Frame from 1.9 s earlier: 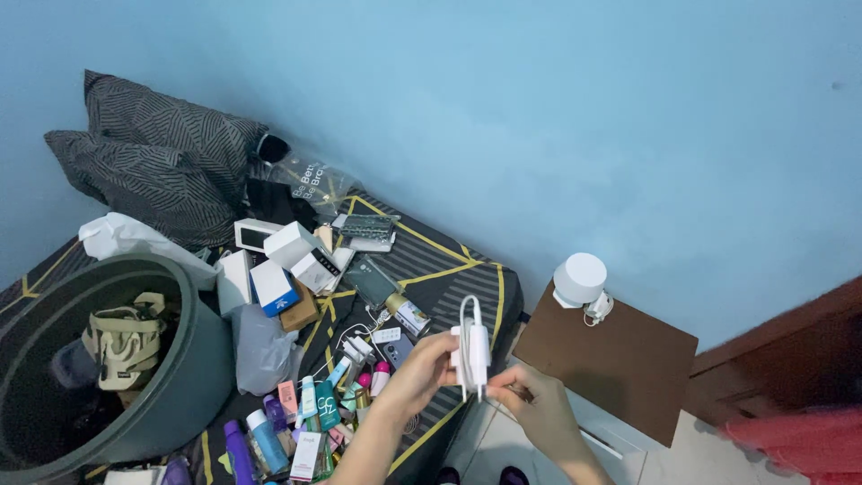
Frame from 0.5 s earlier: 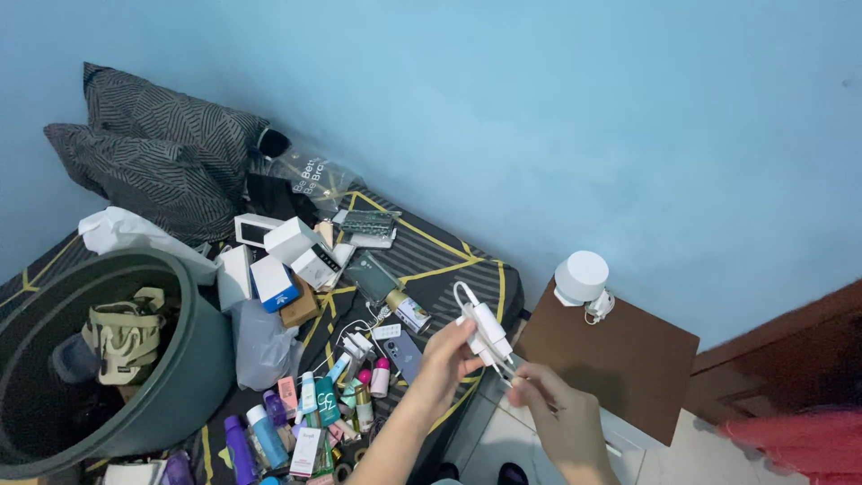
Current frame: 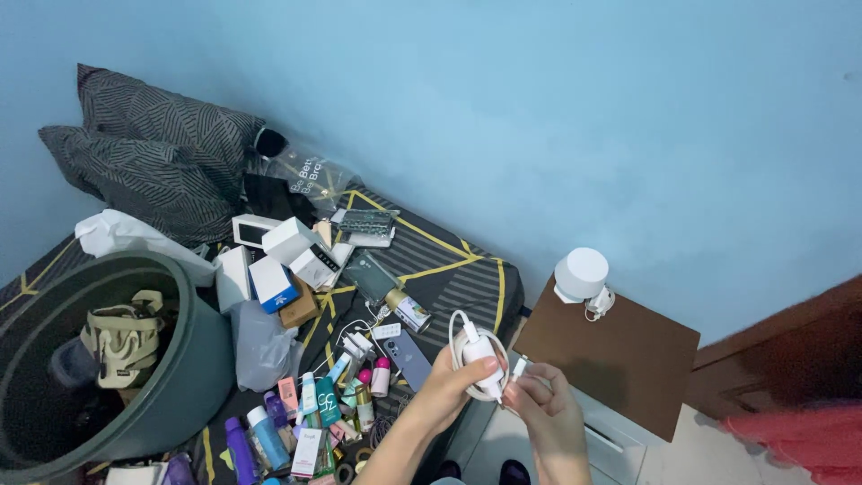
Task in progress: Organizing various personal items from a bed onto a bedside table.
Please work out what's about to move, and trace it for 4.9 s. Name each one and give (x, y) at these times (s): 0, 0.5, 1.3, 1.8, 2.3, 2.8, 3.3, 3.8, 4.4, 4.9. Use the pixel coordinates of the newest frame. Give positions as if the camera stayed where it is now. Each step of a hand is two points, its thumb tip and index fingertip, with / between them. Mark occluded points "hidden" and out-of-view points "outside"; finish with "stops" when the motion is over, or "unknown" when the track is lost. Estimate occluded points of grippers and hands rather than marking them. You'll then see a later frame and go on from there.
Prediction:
white charger with coiled white cable: (480, 360) (473, 357) (496, 379) (504, 376) (507, 371) (558, 381) (621, 366) (633, 320) (634, 285) (624, 288)
left hand: (492, 361)/(498, 354) (485, 355)/(488, 344) (508, 393)/(504, 363) (487, 380)/(511, 349) (489, 358)/(514, 352) (538, 389)/(544, 385) (609, 400)/(605, 356) (623, 360)/(615, 339) (630, 335)/(615, 305) (589, 334)/(585, 330)
right hand: (514, 387)/(519, 373) (519, 395)/(534, 371) (533, 393)/(528, 373) (529, 386)/(525, 376) (533, 382)/(524, 365) (541, 415)/(556, 389) (607, 415)/(605, 395) (624, 343)/(620, 342) (629, 307)/(629, 312) (621, 309)/(632, 313)

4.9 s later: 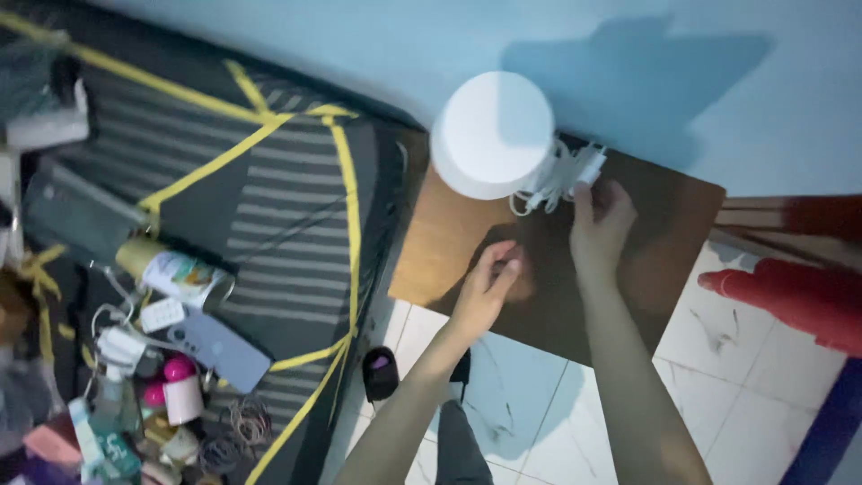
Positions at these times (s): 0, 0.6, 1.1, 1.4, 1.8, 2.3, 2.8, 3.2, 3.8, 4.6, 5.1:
white charger with coiled white cable: (580, 171) (526, 237) hidden hidden hidden hidden hidden hidden hidden hidden hidden
large white charger with grey braided cable: (121, 349) (121, 349) (121, 349) (128, 363) (145, 360) outside hidden hidden hidden hidden hidden
left hand: (514, 267)/(511, 246) (259, 402)/(279, 384) (122, 464)/(141, 445) (107, 462)/(128, 443) (102, 470)/(116, 453) outside outside unknown
right hand: (577, 191)/(597, 187) (344, 392)/(344, 370) (174, 368)/(164, 353) (161, 362)/(159, 332) (173, 362)/(177, 332) outside unknown

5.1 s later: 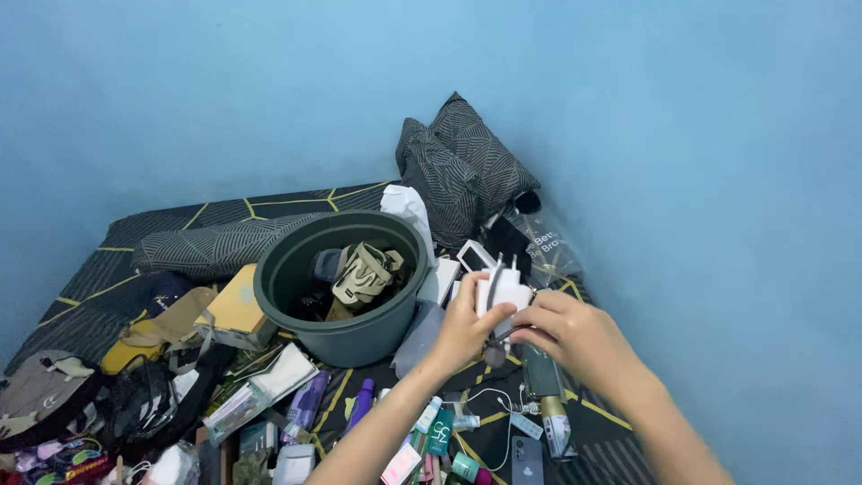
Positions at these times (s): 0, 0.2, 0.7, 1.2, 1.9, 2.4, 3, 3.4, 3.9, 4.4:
large white charger with grey braided cable: (502, 299) (509, 316) (521, 355) (496, 307) (488, 313) (508, 335) (523, 361) (500, 329) (470, 301) (489, 346)
left hand: (509, 303)/(489, 278) (511, 316)/(501, 295) (518, 347)/(518, 322) (489, 295)/(488, 286) (494, 309)/(478, 290) (512, 334)/(501, 304) (502, 356)/(517, 318) (483, 321)/(492, 294) (464, 301)/(455, 279) (489, 349)/(481, 318)
right hand: (518, 335)/(521, 322) (531, 327)/(530, 311) (549, 295)/(544, 283) (513, 365)/(504, 358) (495, 394)/(507, 385) (535, 339)/(534, 324) (551, 294)/(540, 282) (524, 344)/(510, 328) (489, 427)/(478, 404) (545, 358)/(516, 358)

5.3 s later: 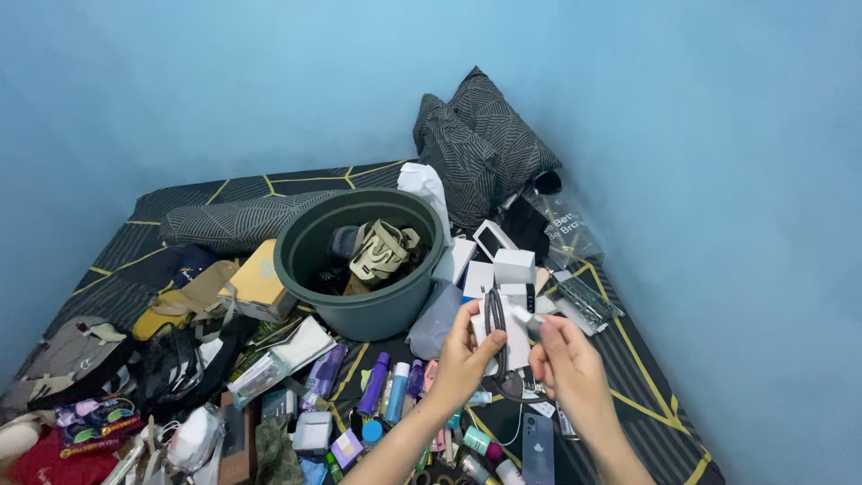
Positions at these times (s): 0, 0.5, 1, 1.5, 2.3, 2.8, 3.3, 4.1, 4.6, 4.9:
large white charger with grey braided cable: (500, 331) (505, 337) (506, 341) (507, 347) (514, 361) (502, 381) (513, 382) (536, 398) (569, 481) outside
left hand: (503, 333)/(493, 306) (487, 340)/(492, 310) (495, 353)/(496, 313) (499, 361)/(497, 323) (510, 374)/(515, 337) (493, 379)/(506, 352) (503, 382)/(513, 351) (523, 388)/(525, 362) (569, 481)/(580, 445) outside
right hand: (550, 328)/(534, 318) (534, 345)/(536, 329) (530, 351)/(533, 333) (527, 361)/(528, 343) (519, 378)/(539, 334) (531, 422)/(543, 384) (527, 444)/(534, 436) (515, 458)/(533, 463) outside/(596, 473) outside

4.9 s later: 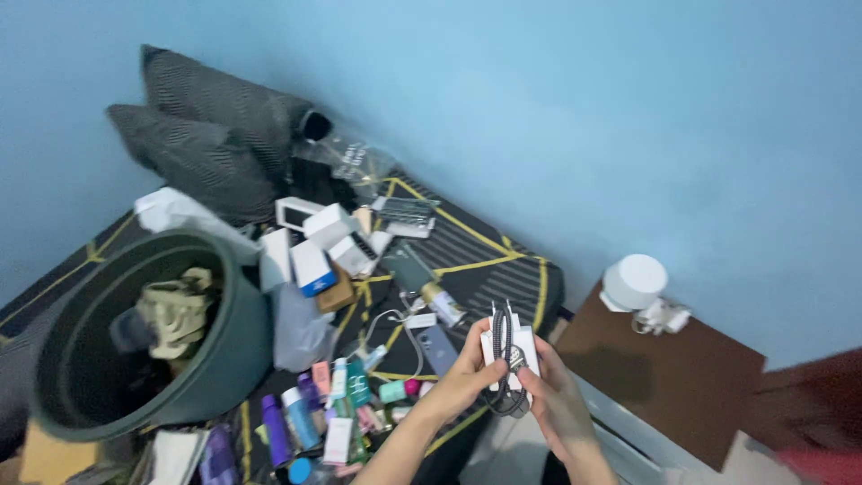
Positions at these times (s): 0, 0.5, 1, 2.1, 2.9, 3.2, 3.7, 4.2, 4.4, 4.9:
large white charger with grey braided cable: (509, 356) (620, 333) (641, 308) (660, 282) (647, 287) (647, 285) (658, 286) (664, 318) (683, 350) (684, 344)
left hand: (504, 361)/(501, 322) (618, 329)/(607, 304) (639, 305)/(612, 285) (672, 304)/(653, 287) (640, 299)/(639, 299) (653, 297)/(626, 272) (652, 300)/(629, 264) (672, 344)/(654, 324) (689, 372)/(675, 357) (680, 356)/(658, 345)
right hand: (523, 372)/(523, 336) (641, 343)/(641, 321) (659, 318)/(659, 304) (666, 308)/(662, 294) (655, 307)/(654, 296) (656, 308)/(653, 296) (672, 304)/(684, 284) (687, 337)/(673, 321) (705, 365)/(690, 355) (695, 356)/(690, 354)

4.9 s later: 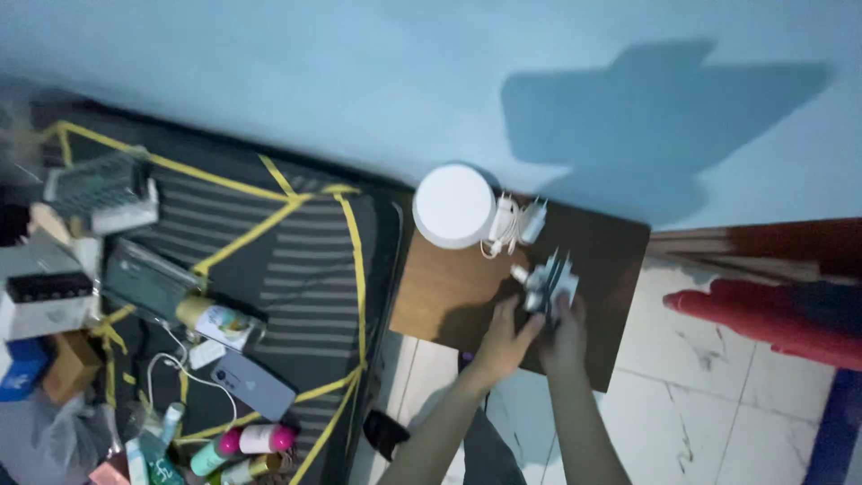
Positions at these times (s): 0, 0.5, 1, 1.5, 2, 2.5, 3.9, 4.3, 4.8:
large white charger with grey braided cable: (550, 287) (563, 239) (566, 238) (575, 251) (575, 251) hidden hidden hidden hidden
thin white cable with small plug: (172, 362) (172, 362) (172, 362) (172, 362) (172, 362) (172, 362) outside hidden hidden
left hand: (540, 323)/(518, 299) (519, 279)/(511, 275) (508, 280)/(508, 282) (419, 330)/(429, 330) (245, 457)/(266, 443) outside outside outside outside
right hand: (567, 297)/(562, 288) (574, 245)/(576, 240) (583, 245)/(586, 244) (522, 297)/(538, 287) (305, 451)/(303, 438) (227, 417)/(219, 392) unknown

